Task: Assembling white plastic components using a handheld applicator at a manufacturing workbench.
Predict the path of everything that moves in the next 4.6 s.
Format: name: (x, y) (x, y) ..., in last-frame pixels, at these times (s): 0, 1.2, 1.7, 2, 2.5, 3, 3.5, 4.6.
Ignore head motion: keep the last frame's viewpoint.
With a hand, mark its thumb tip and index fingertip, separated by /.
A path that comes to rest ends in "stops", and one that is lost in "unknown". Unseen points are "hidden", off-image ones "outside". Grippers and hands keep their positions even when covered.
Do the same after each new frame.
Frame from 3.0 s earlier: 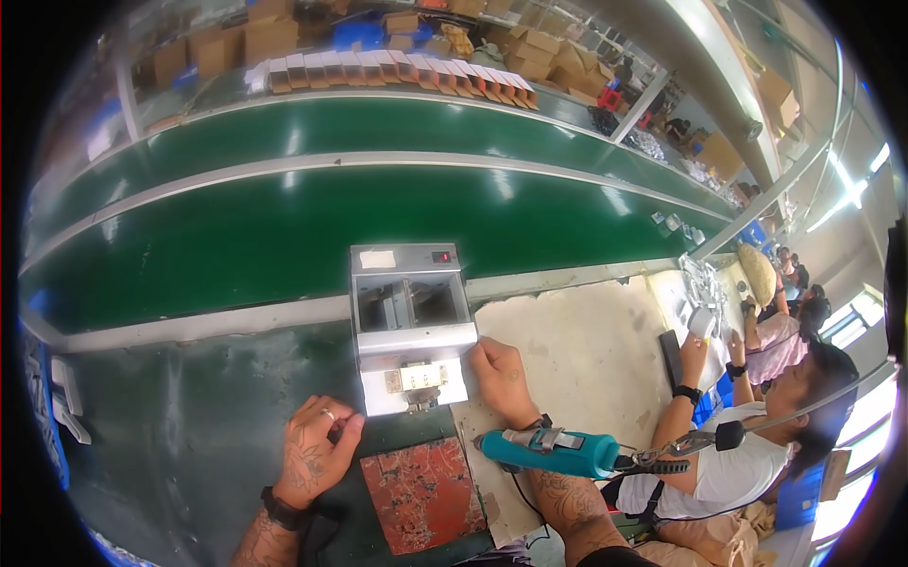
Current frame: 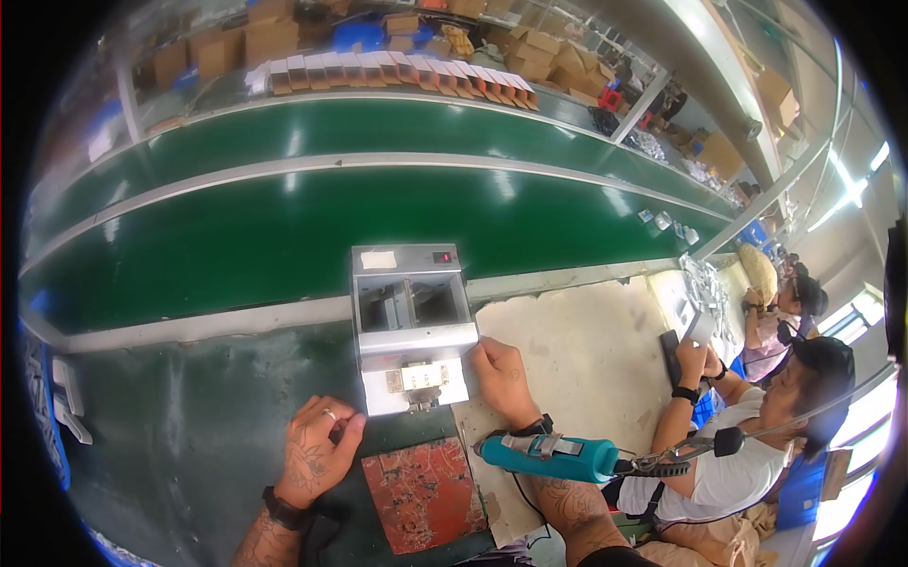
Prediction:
teal electric screwdriver: (550, 455) (550, 455) (550, 455) (550, 455) (550, 455) (550, 455) (550, 455) (635, 429)
left hand: (359, 420)/(349, 422) (359, 420)/(349, 422) (359, 420)/(348, 420) (358, 419)/(348, 421) (358, 418)/(350, 421) (356, 410)/(346, 412) (356, 407)/(345, 408) (506, 398)/(490, 396)
right hand: (470, 340)/(466, 360) (472, 345)/(468, 358) (471, 340)/(464, 361) (472, 338)/(465, 360) (474, 339)/(470, 359) (487, 322)/(456, 350) (526, 317)/(493, 321) (627, 455)/(621, 435)

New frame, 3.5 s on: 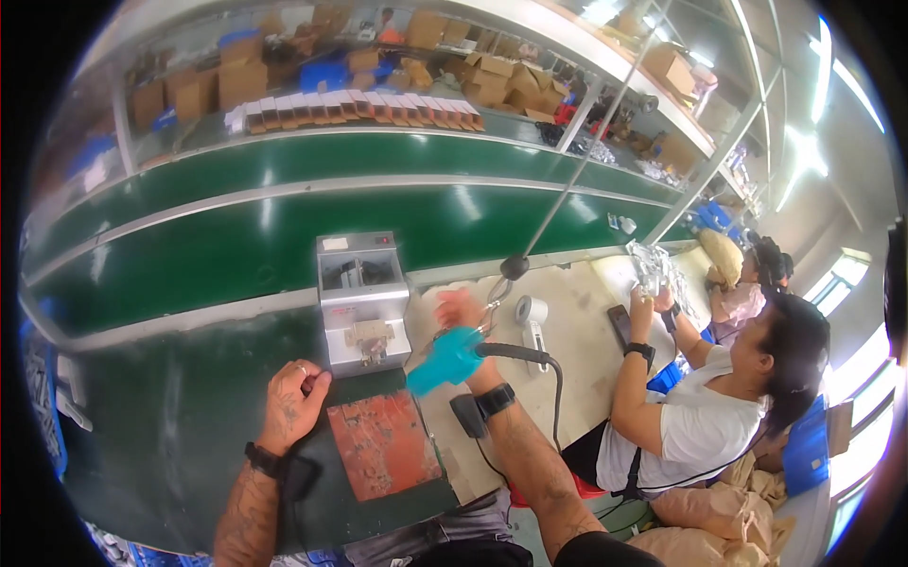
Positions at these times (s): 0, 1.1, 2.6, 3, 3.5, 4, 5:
teal electric screwdriver: (448, 360) (616, 378) (536, 402) (403, 302) (374, 307) (422, 370) (406, 323)
white handheld mini fan: (533, 327) (533, 327) (433, 419) (426, 415) (408, 425) (417, 417) (420, 415)
left hand: (325, 375)/(317, 379) (439, 343)/(426, 342) (416, 432)/(412, 408) (417, 435)/(407, 405) stops
right hand: (464, 293)/(439, 302) (565, 396)/(560, 382) (587, 404)/(514, 389) (438, 280)/(396, 275) (389, 289)/(372, 299) (453, 370)/(423, 346) (418, 298)/(394, 297)

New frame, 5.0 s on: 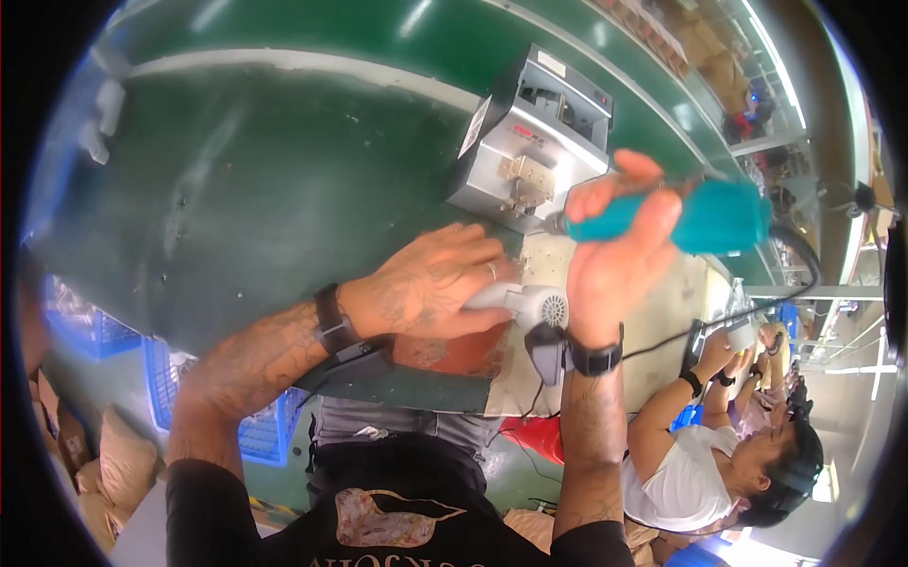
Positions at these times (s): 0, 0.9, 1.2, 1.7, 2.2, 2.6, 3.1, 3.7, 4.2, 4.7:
teal electric screwdriver: (674, 218) (660, 328) (644, 328) (654, 316) (684, 345) (658, 263) (615, 259) (584, 291) (583, 307) (583, 308)
white handheld mini fan: (518, 302) (513, 297) (508, 302) (511, 289) (514, 343) (481, 333) (255, 123) (253, 138) stops
left hand: (495, 315)/(506, 282) (492, 302)/(511, 277) (486, 306)/(510, 282) (494, 298)/(517, 271) (474, 347)/(500, 326) (432, 352)/(451, 326) (229, 153)/(230, 124) (419, 189)/(417, 179) (429, 189)/(425, 185) (428, 191)/(426, 185)
right hand: (664, 194)/(608, 166) (667, 349)/(603, 274) (645, 350)/(588, 282) (610, 325)/(579, 292) (680, 338)/(653, 302) (641, 257)/(638, 241) (596, 266)/(633, 242) (533, 290)/(579, 252) (529, 314)/(568, 255) (527, 317)/(565, 257)

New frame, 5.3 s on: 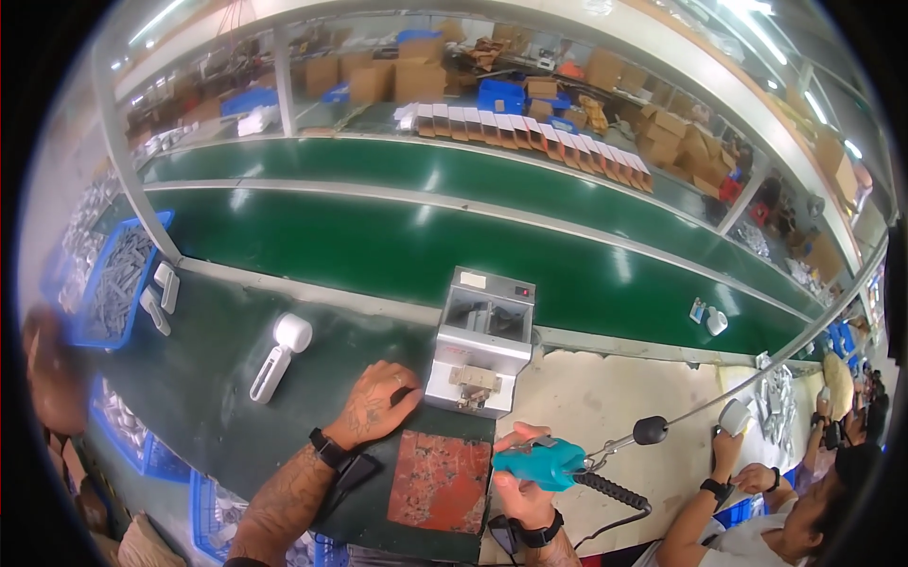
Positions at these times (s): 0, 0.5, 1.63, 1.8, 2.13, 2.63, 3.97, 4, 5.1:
teal electric screwdriver: (541, 462) (538, 458) (527, 456) (514, 460) (518, 453) (509, 448) (620, 522) (617, 519) (534, 355)
white handheld mini fan: (733, 418) (733, 418) (733, 418) (733, 418) (733, 418) (733, 418) (557, 482) (547, 483) (474, 473)
left hand: (415, 394)/(411, 390) (412, 396)/(409, 391) (410, 397)/(408, 390) (405, 396)/(403, 389) (410, 389)/(407, 383) (405, 391)/(404, 384) (541, 487)/(538, 468) (530, 488)/(527, 469) (476, 490)/(483, 456)
right hand: (489, 477)/(519, 424) (488, 470)/(514, 424) (474, 466)/(498, 427) (472, 467)/(494, 425) (477, 466)/(498, 424) (476, 472)/(490, 441) (580, 526)/(595, 484) (579, 526)/(593, 481) (500, 349)/(488, 348)

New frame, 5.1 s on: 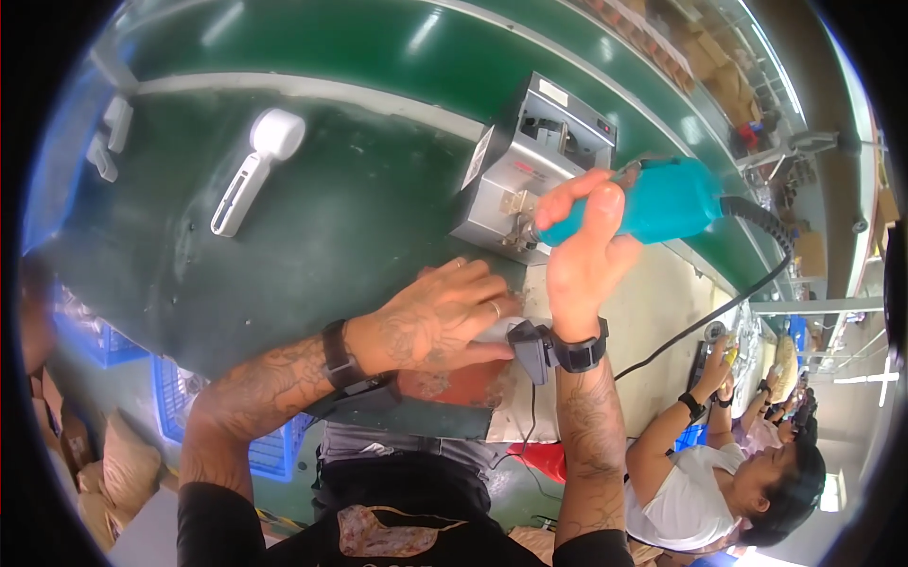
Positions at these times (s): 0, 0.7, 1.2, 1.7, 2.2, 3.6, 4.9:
teal electric screwdriver: (641, 204) (649, 324) (640, 315) (649, 212) (668, 342) (673, 451) (597, 329)
white handheld mini fan: (499, 330) (516, 334) (514, 331) (501, 327) (523, 331) (407, 250) (270, 169)
left hand: (501, 353)/(514, 310) (501, 352)/(513, 308) (501, 349)/(506, 309) (501, 346)/(511, 310) (498, 336)/(511, 307) (373, 285)/(370, 257) (419, 213)/(413, 210)
right hand: (608, 183)/(573, 177) (640, 328)/(594, 275) (623, 312)/(582, 292) (628, 184)/(589, 173) (678, 343)/(615, 282) (667, 460)/(638, 418) (558, 327)/(571, 282)

